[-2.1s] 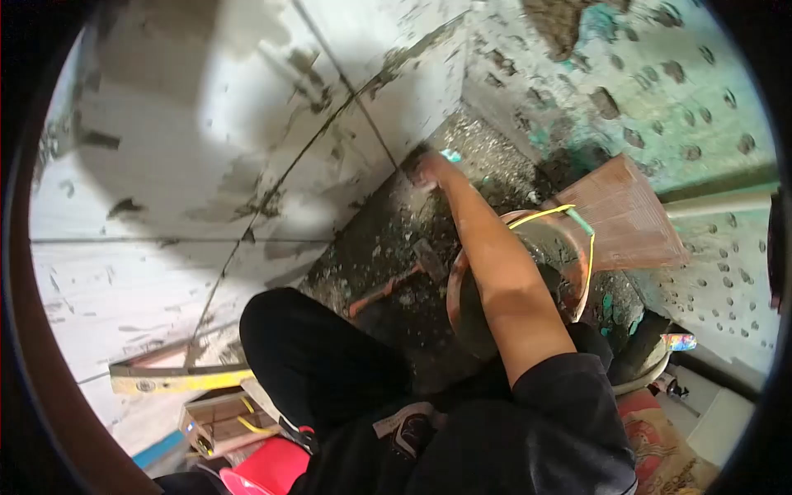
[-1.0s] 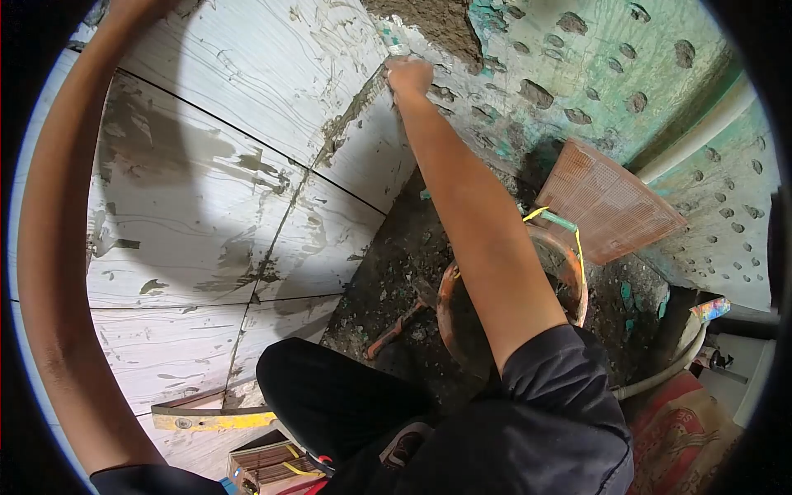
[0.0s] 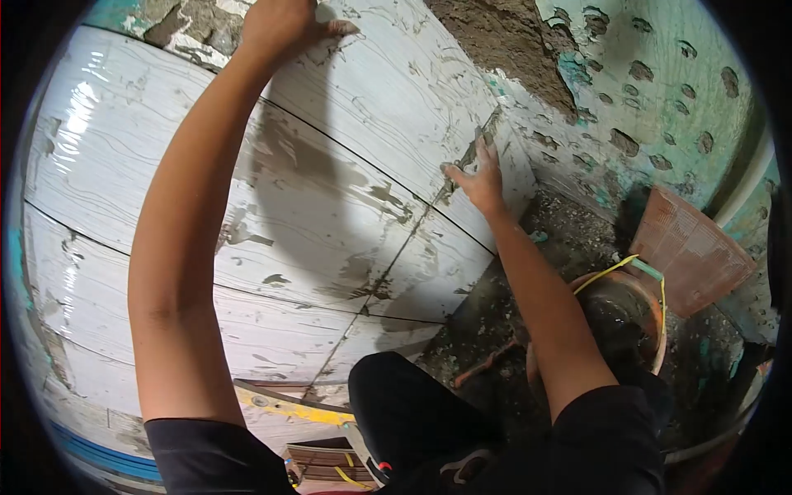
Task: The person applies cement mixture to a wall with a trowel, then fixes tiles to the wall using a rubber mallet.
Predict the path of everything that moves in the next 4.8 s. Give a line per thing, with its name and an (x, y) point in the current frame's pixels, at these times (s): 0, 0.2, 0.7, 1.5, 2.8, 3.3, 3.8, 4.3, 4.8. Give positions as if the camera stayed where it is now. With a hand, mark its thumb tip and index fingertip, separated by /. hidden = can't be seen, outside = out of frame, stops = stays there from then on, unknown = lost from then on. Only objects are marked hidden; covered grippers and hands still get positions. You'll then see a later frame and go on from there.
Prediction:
white wood-grain ceramic tile: (386, 87) (388, 89) (390, 90) (394, 110) (393, 133) (392, 130) (392, 126) (393, 104) (392, 103)
right hand: (445, 168)/(479, 135) (446, 173)/(479, 139) (447, 175)/(478, 142) (437, 204)/(456, 185) (437, 196)/(449, 195) unknown

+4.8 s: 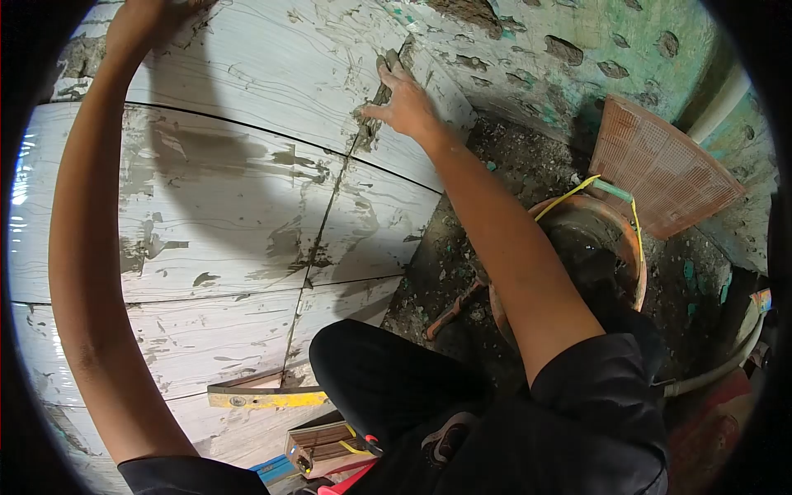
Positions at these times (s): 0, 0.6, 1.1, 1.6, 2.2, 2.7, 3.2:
white wood-grain ceramic tile: (278, 59) (278, 72) (275, 81) (281, 52) (256, 43) stops
left hand: outside/(164, 10) (208, 3)/(154, 20) (203, 5)/(155, 18) (204, 5)/(156, 18) (183, 3)/(154, 14) stops

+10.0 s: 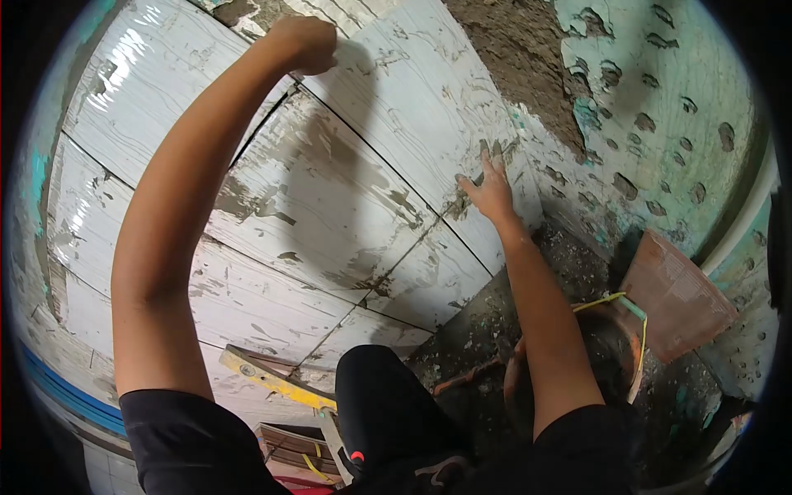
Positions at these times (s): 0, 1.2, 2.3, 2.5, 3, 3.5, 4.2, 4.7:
white wood-grain ceramic tile: (411, 101) (414, 110) (416, 122) (417, 124) (412, 116) (416, 112) (425, 107) (424, 113)
left hand: (331, 62)/(312, 53) (322, 67)/(303, 64) (318, 71)/(305, 70) (319, 72)/(306, 72) (316, 70)/(309, 67) (319, 68)/(309, 64) (332, 57)/(298, 64) (336, 59)/(305, 61)
right hand: (460, 180)/(485, 145) (460, 180)/(485, 144) (461, 181)/(486, 146) (462, 180)/(486, 145) (462, 175)/(492, 145) (500, 165)/(514, 156) (479, 167)/(502, 150) (480, 166)/(502, 150)

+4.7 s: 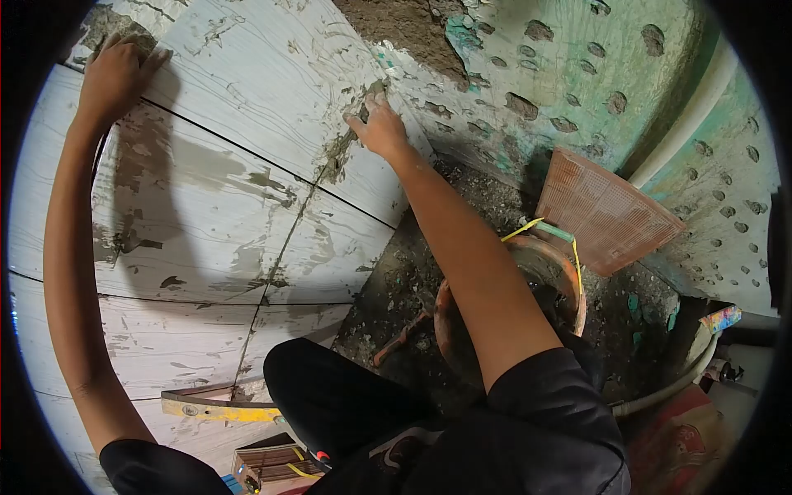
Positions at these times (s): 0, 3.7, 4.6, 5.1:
white wood-grain ceramic tile: (270, 77) hidden hidden (222, 92)

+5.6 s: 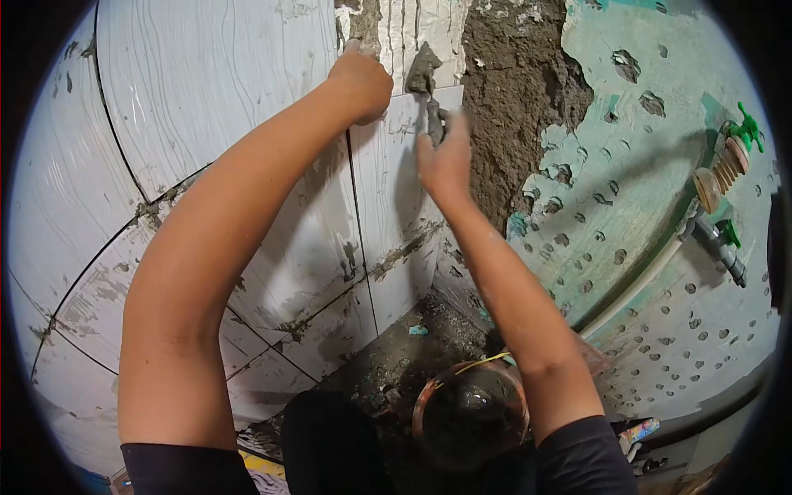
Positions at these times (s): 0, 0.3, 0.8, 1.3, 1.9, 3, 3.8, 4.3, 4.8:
white wood-grain ceramic tile: (398, 179) (397, 183) (403, 183) (410, 183) (413, 180) (400, 175) (400, 176) (397, 192) (394, 207)
metal cement trowel: (428, 94) (418, 106) (447, 112) (485, 181) (499, 387) hidden hidden hidden hidden
right hand: (424, 134)/(442, 118) (411, 157)/(427, 131) (482, 151)/(476, 127) (501, 225)/(502, 202) (518, 382)/(514, 369) (383, 149)/(436, 114) (388, 157)/(434, 124) unknown

